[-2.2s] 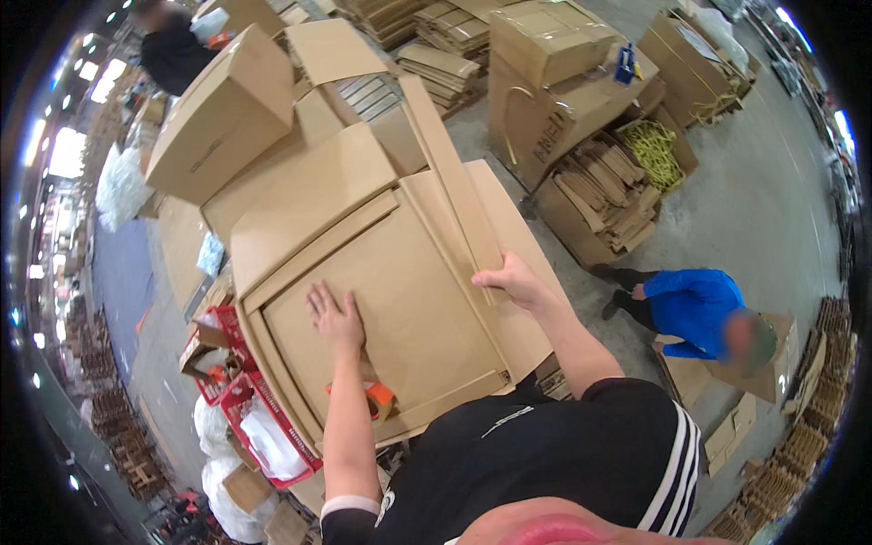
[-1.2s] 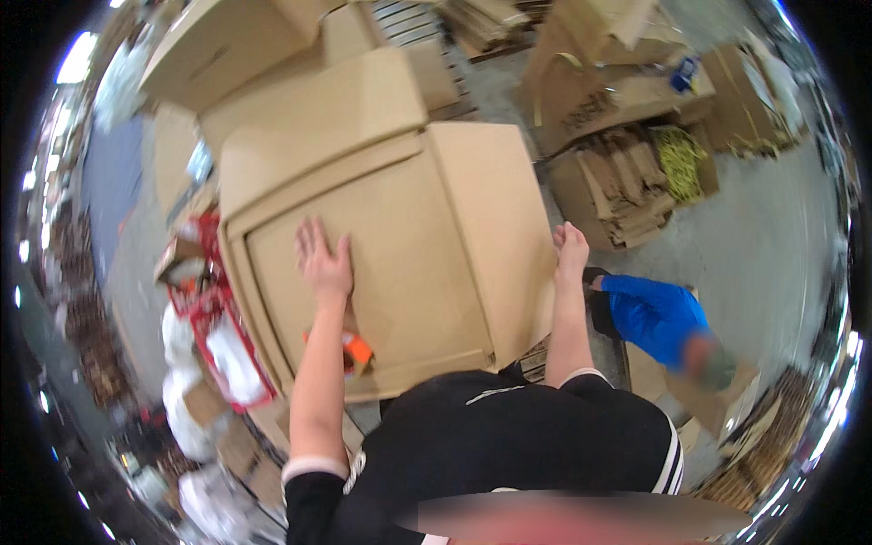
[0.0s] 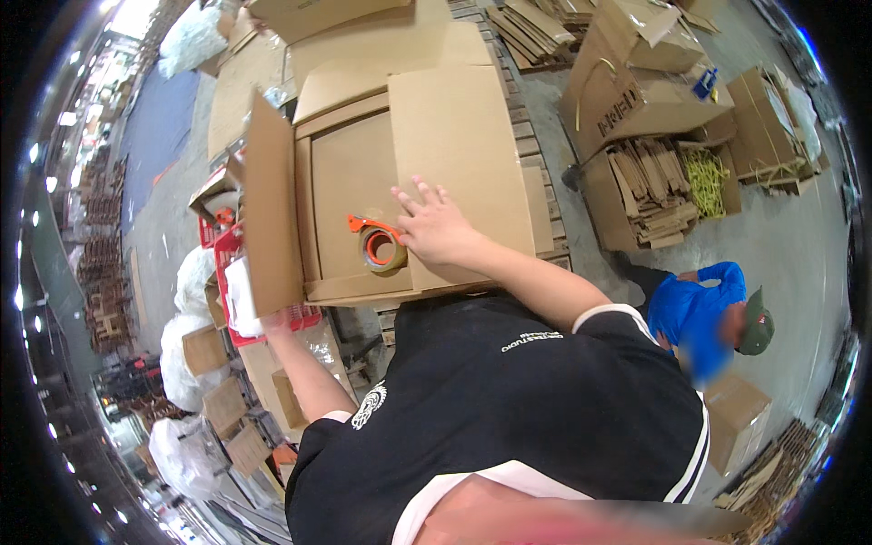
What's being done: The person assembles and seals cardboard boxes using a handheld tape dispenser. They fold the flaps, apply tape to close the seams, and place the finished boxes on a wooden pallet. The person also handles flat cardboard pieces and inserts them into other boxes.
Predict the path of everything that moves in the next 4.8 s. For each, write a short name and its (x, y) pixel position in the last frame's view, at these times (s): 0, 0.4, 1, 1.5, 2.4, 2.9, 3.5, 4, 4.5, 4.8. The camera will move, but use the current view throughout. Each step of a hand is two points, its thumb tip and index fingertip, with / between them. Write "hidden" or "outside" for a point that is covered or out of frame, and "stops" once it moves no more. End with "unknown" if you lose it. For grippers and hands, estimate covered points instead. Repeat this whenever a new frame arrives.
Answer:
large ARTICLE cardboard box: (388, 184) (404, 177) (407, 194) (405, 203) (395, 207) (412, 191) (431, 186) (426, 199) (411, 192) (413, 191)
orange tape dispenser: (379, 243) (379, 243) (412, 182) (371, 234) (387, 201) (393, 99) (426, 223) (424, 217) (470, 116) (481, 119)
left hand: (258, 270)/(262, 254) (301, 256)/(301, 248) (282, 293)/(285, 274) (360, 322)/(327, 319) (328, 328)/(311, 332) (397, 212)/(363, 191) (298, 82)/(314, 82) (356, 205)/(343, 169) (355, 201)/(341, 170) (348, 169)/(336, 150)
right hand: (401, 239)/(402, 224) (402, 228)/(404, 215) (400, 192)/(384, 173) (378, 233)/(365, 217) (384, 206)/(372, 190) (406, 112)/(400, 73) (436, 225)/(434, 194) (432, 217)/(432, 188) (480, 114)/(497, 89) (489, 122)/(504, 101)

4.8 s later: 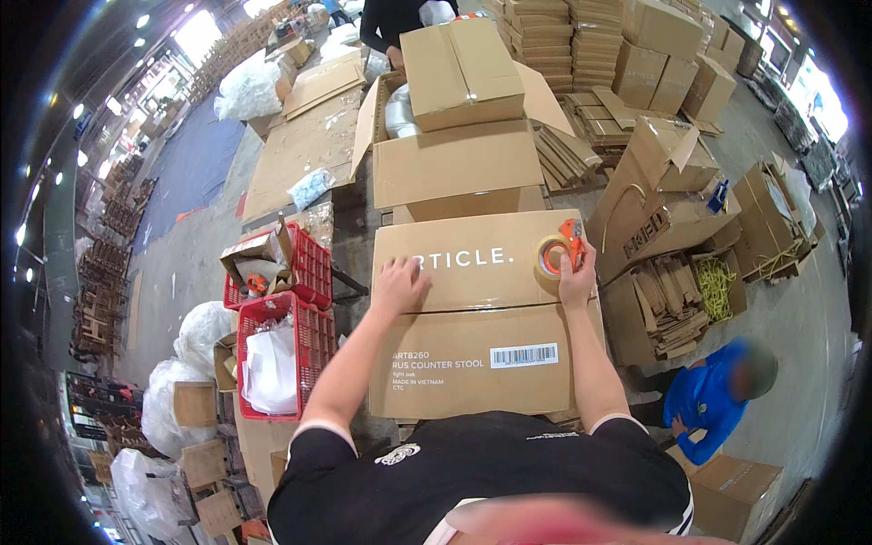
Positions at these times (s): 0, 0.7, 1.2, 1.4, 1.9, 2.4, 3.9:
large ARTICLE cardboard box: (477, 311) (492, 316) (491, 334) (485, 337) stops
orange tape dispenser: (560, 253) (557, 279) (570, 276) (536, 281) (520, 271) (538, 277) (521, 288)
left hand: (428, 280)/(417, 258) (442, 226)/(431, 226) (447, 214)/(444, 218) (479, 227)/(486, 219) (494, 253)/(508, 240) (507, 287)/(523, 246) (502, 266)/(500, 267)
right hand: (565, 257)/(579, 239) (564, 278)/(582, 263) (582, 275)/(581, 266) (555, 279)/(543, 270) (543, 262)/(532, 258) (561, 265)/(536, 254) (541, 269)/(525, 267)

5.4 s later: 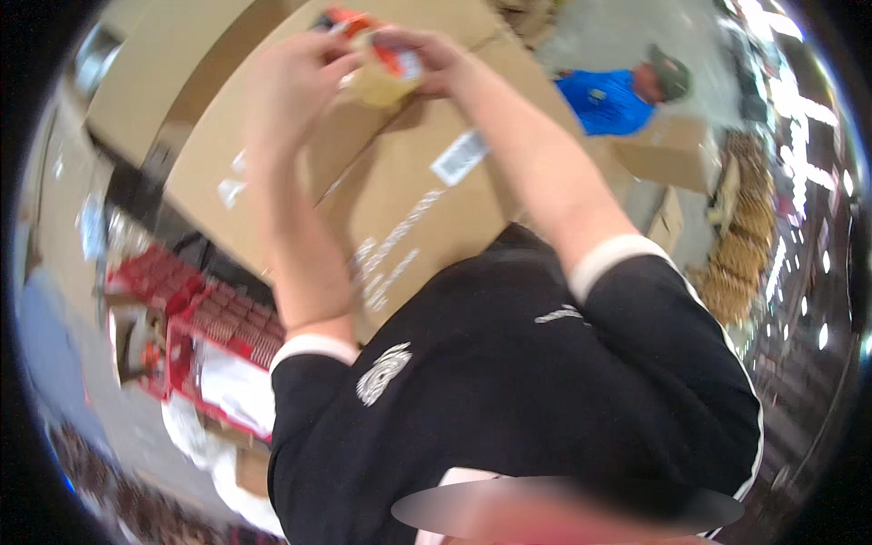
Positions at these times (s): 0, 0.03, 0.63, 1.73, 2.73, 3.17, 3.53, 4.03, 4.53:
orange tape dispenser: (375, 61) (373, 62) (371, 60) (368, 66) (389, 99) (431, 166) (455, 198) (359, 50) (400, 48)
left hand: (355, 60)/(346, 52) (351, 63)/(343, 54) (336, 56)/(331, 64) (275, 37)/(267, 46) (138, 138)/(141, 147) (184, 90)/(185, 99) (227, 68)/(229, 73) (184, 98)/(190, 93) (206, 114)/(244, 87)
right hand: (379, 33)/(352, 38) (374, 35)/(349, 39) (374, 31)/(340, 35) (398, 43)/(358, 40) (410, 68)/(367, 87) (467, 128)/(414, 153) (480, 152)/(402, 180) (415, 39)/(356, 16) (263, 109)/(240, 47)

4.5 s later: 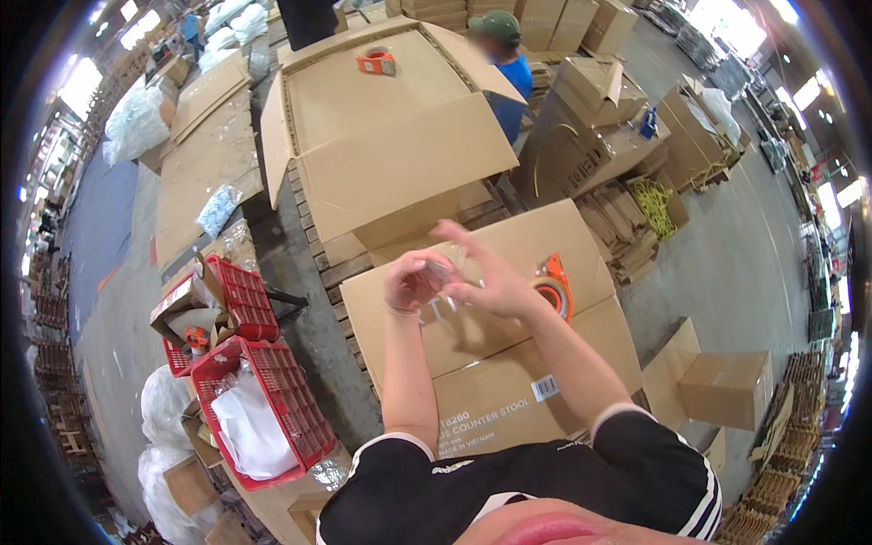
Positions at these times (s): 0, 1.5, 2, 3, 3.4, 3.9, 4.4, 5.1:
large ARTICLE cardboard box: (490, 347) (490, 347) (490, 347) (488, 359) (487, 362) (493, 362) (488, 364) (502, 362)
orange tape dispenser: (549, 290) (549, 290) (549, 290) (548, 306) (534, 298) (464, 260) (476, 274) (572, 468)
left hand: (409, 260)/(443, 264) (364, 253)/(380, 215) (349, 243)/(369, 221) (441, 248)/(427, 248) (442, 248)/(427, 246) (446, 250)/(430, 246) (443, 246)/(428, 247) (448, 231)/(429, 218)
right hand: (449, 287)/(451, 233) (377, 296)/(377, 234) (408, 312)/(401, 280) (575, 301)/(584, 285) (547, 284)/(557, 271) (478, 235)/(484, 218) (476, 253)/(479, 240) (576, 471)/(571, 453)

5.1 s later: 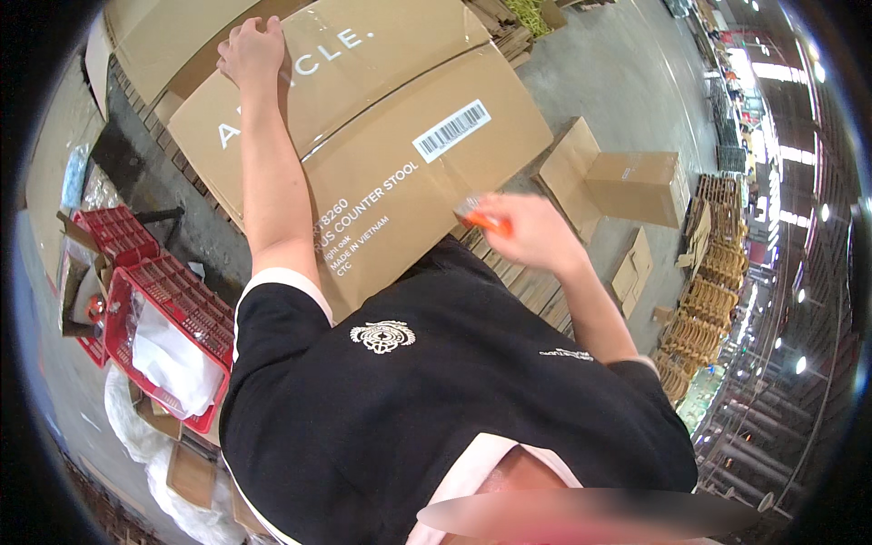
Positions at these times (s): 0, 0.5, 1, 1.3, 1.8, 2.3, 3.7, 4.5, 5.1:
large ARTICLE cardboard box: (361, 129) (360, 150) (347, 162) (339, 162) (347, 168) (367, 164) (379, 147) (474, 84) (439, 91)
orange tape dispenser: (484, 218) (481, 255) (331, 26) (317, 29) (429, 161) (474, 235) (503, 22) (514, 49) outside
left hand: (273, 20)/(253, 21) (345, 99)/(320, 68) (344, 149)/(311, 118) (344, 151)/(313, 121) (346, 154)/(313, 122) (346, 157)/(313, 121) (349, 182)/(297, 168) (455, 85)/(424, 62) (501, 84)/(483, 86)
right hand: (493, 230)/(478, 210) (498, 266)/(491, 253) outside (298, 18)/(312, 12) (411, 146)/(414, 143) (480, 245)/(477, 234) (524, 17)/(470, 23) (526, 49)/(518, 53) outside

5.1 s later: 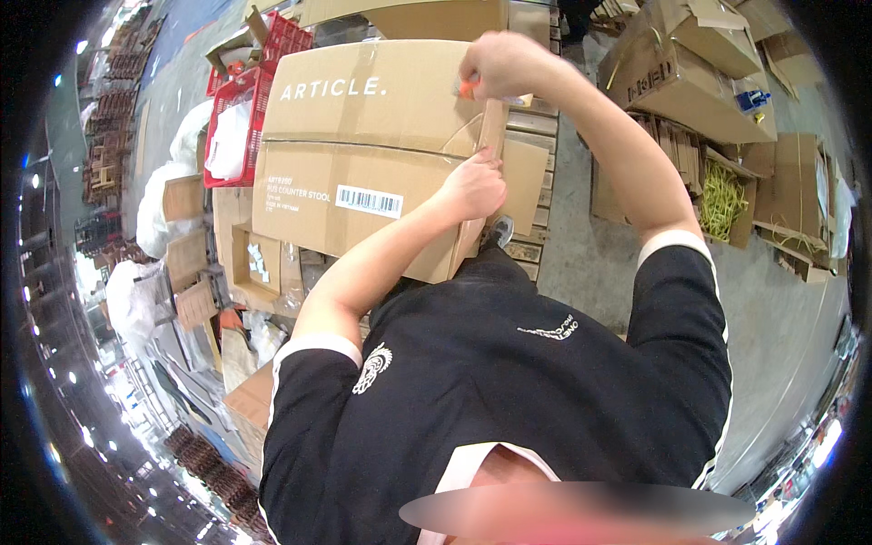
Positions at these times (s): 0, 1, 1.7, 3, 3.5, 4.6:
large ARTICLE cardboard box: (379, 150) (376, 157) (376, 166) (368, 169) (383, 178) (387, 172)
orange tape dispenser: (471, 89) (533, 179) (529, 231) (478, 250) (445, 306) (532, 326)
left hand: (496, 199)/(490, 190) (496, 120)/(493, 110) (472, 254)/(473, 234) (481, 171)/(495, 161) (484, 202)/(483, 189) (505, 65)/(493, 62)
right hand: (488, 91)/(483, 80) (543, 184)/(538, 176) (488, 247)/(493, 245) (482, 244)/(495, 230) (442, 325)/(447, 319) (539, 315)/(538, 315)

